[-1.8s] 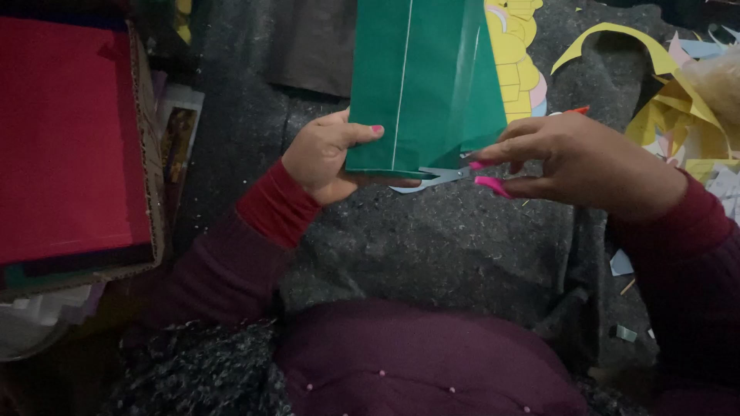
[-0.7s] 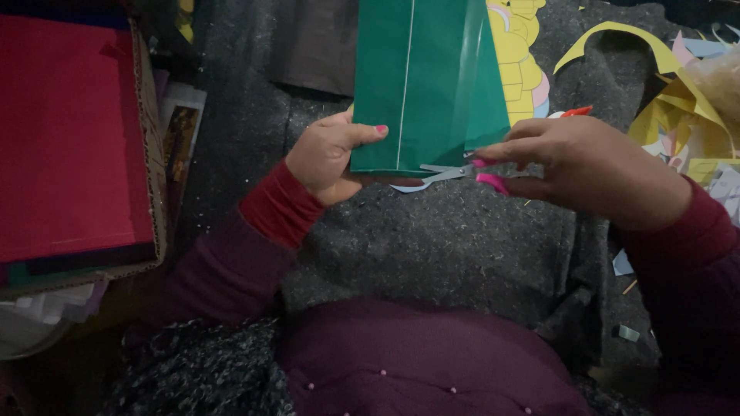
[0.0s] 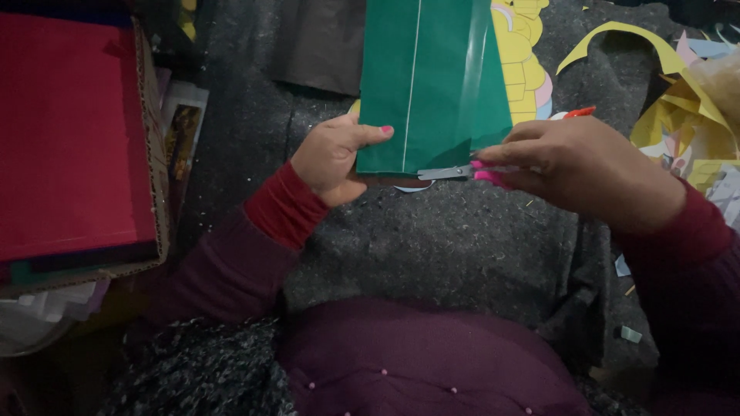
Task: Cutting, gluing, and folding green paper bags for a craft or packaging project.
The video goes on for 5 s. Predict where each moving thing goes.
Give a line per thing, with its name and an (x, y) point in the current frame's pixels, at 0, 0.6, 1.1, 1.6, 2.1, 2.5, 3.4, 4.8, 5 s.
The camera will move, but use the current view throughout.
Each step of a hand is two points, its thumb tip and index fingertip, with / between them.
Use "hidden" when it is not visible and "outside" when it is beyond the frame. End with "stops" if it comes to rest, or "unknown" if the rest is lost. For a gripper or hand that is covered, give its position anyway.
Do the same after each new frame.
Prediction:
green paper bag: (423, 84) (424, 85) (425, 87) (426, 88) (423, 89) (417, 87) (424, 92) (431, 96) (433, 97)
pink-handled scissors: (472, 171) (472, 173) (472, 174) (475, 175) (511, 144) (495, 186) (481, 182) (474, 185) (464, 185)
left hand: (384, 130)/(404, 103) (386, 129)/(407, 109) (387, 134)/(408, 112) (388, 134)/(408, 122) (392, 136)/(412, 104) (390, 134)/(412, 120) (388, 137)/(405, 129) (396, 140)/(413, 136) (397, 142)/(418, 136)
right hand: (501, 181)/(481, 162) (507, 183)/(481, 158) (500, 186)/(479, 162) (509, 188)/(485, 160) (550, 170)/(532, 130) (532, 204)/(515, 172) (517, 200)/(503, 170) (503, 203)/(488, 168) (490, 198)/(475, 166)

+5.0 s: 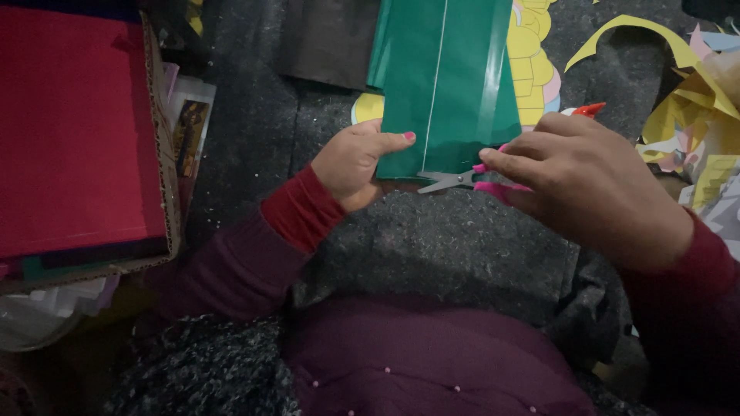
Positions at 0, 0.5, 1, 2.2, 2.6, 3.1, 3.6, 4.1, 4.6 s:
pink-handled scissors: (473, 179) (470, 178) (463, 180) (459, 182) (463, 182) (444, 183) (443, 182) (438, 184) (435, 181)
left hand: (405, 134)/(427, 128) (410, 134)/(434, 127) (411, 135)/(435, 127) (414, 136)/(439, 130) (412, 137)/(438, 131) (414, 160)/(424, 150) (412, 136)/(436, 130) (411, 138)/(431, 137) (410, 138)/(431, 136)
right hand: (500, 193)/(485, 159) (496, 188)/(485, 169) (486, 197)/(477, 164) (489, 198)/(475, 174) (486, 204)/(480, 168) (472, 197)/(459, 168) (473, 195)/(462, 172) (468, 201)/(452, 172) (464, 192)/(452, 168)

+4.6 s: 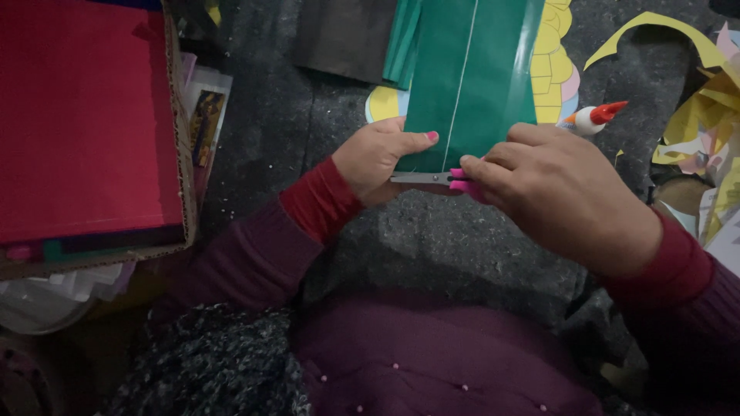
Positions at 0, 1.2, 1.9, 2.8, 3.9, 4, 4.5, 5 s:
green paper bag: (469, 88) (451, 75) (469, 73) (458, 81) (473, 84) (471, 82) (477, 81) (479, 81)
pink-handled scissors: (449, 179) (503, 235) stops
left hand: (424, 135)/(445, 134) (425, 132)/(444, 121) (423, 139)/(438, 134) (428, 137)/(439, 115) (459, 168)/(450, 142) (454, 166)/(448, 141) (441, 155)/(451, 142) (440, 157)/(451, 139)
right hand: (477, 191)/(466, 166) (531, 246)/(520, 239) (462, 175)/(450, 158) (490, 158)/(499, 176) (471, 166)/(480, 175) (480, 163)/(484, 173) (501, 151)/(495, 164) (504, 153)/(495, 167)

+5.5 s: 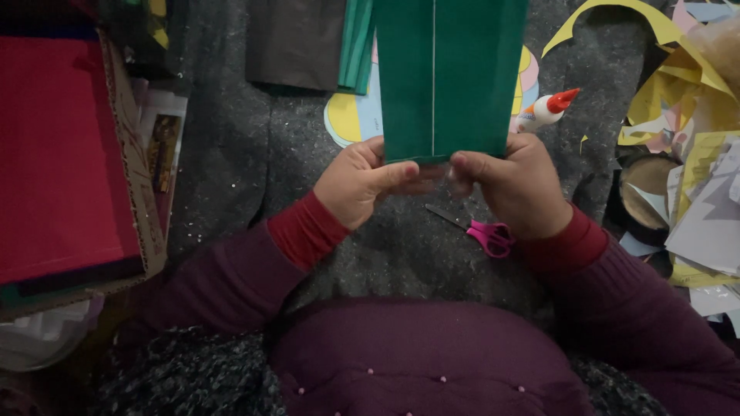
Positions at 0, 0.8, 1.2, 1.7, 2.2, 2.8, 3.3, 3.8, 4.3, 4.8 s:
green paper bag: (447, 75) (444, 78) (433, 73) (437, 71) (431, 79) (364, 66) (371, 70) (369, 71) (376, 74) (384, 75)
white glue bottle with red cap: (545, 110) (545, 110) (545, 110) (545, 110) (545, 110) (545, 110) (552, 111) (503, 139) (500, 140) (495, 138)
left hand: (415, 165)/(424, 139) (426, 166)/(430, 157) (414, 161)/(416, 152) (397, 143)/(411, 148) (379, 137)/(413, 116) (385, 134)/(402, 110) (390, 141)/(405, 136) (386, 141)/(402, 122) (386, 143)/(398, 118) (390, 145)/(392, 166)
right hand: (454, 158)/(458, 167) (440, 162)/(453, 174) (462, 150)/(466, 159) (478, 134)/(472, 151) (470, 144)/(468, 160) (566, 131)/(609, 87) (535, 126)/(565, 101) (502, 160)/(506, 117) (497, 156)/(497, 118) (481, 156)/(492, 121)

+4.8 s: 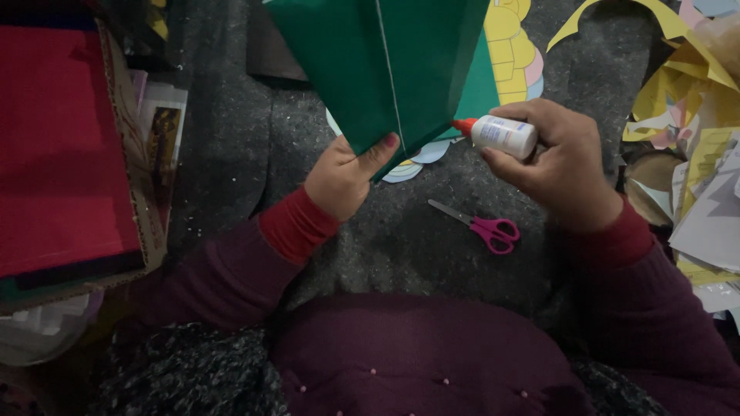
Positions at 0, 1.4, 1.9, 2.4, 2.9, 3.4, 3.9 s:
green paper bag: (386, 69) (435, 71) (454, 72) (443, 61) (431, 62) (440, 65) (452, 65)
white glue bottle with red cap: (499, 135) (477, 148) (465, 156) (444, 173) (457, 177) (443, 179) (433, 187)
left hand: (392, 141)/(394, 163) (400, 161)/(416, 163) (401, 162)/(410, 174) (398, 159)/(417, 162) (398, 156)/(416, 162) (402, 160)/(418, 165) (402, 157)/(422, 154)
right hand: (484, 153)/(496, 117) (464, 159)/(471, 144) (455, 170)/(459, 138) (439, 191)/(448, 153) (452, 195)/(462, 157) (440, 197)/(445, 165) (428, 203)/(437, 170)

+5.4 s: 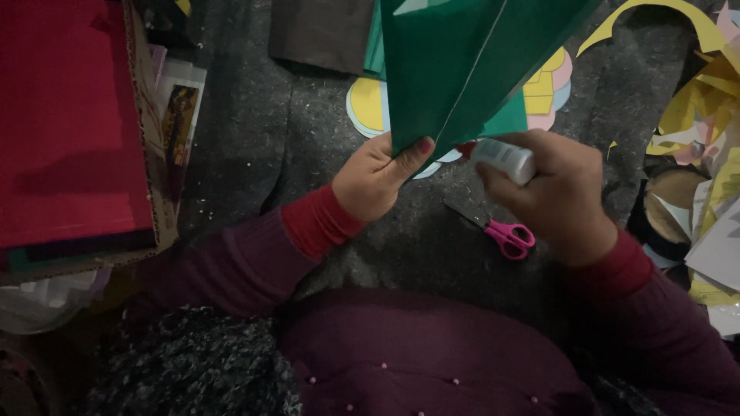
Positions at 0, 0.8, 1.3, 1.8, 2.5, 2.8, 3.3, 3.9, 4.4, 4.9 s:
green paper bag: (465, 64) (466, 64) (472, 66) (468, 67) (460, 68) (445, 71) (416, 76) (419, 78) (432, 88) (435, 89)
white glue bottle with red cap: (499, 158) (523, 142) (476, 176) (451, 198) (473, 184) (581, 141) (569, 131) (602, 137) stops
left hand: (426, 147)/(450, 149) (426, 146)/(441, 156) (429, 146)/(448, 153) (429, 145)/(437, 161) (424, 142)/(431, 162) (418, 133)/(421, 155) (392, 111)/(411, 98) (392, 107)/(410, 89) (403, 119)/(421, 106) (413, 132)/(430, 116)
right hand: (486, 167)/(497, 144) (505, 146)/(520, 126) (463, 188)/(479, 157) (442, 213)/(451, 179) (462, 197)/(474, 162) (569, 163)/(582, 127) (541, 150)/(545, 118) (603, 153)/(660, 88) (478, 188)/(486, 194) (492, 167)/(489, 172)

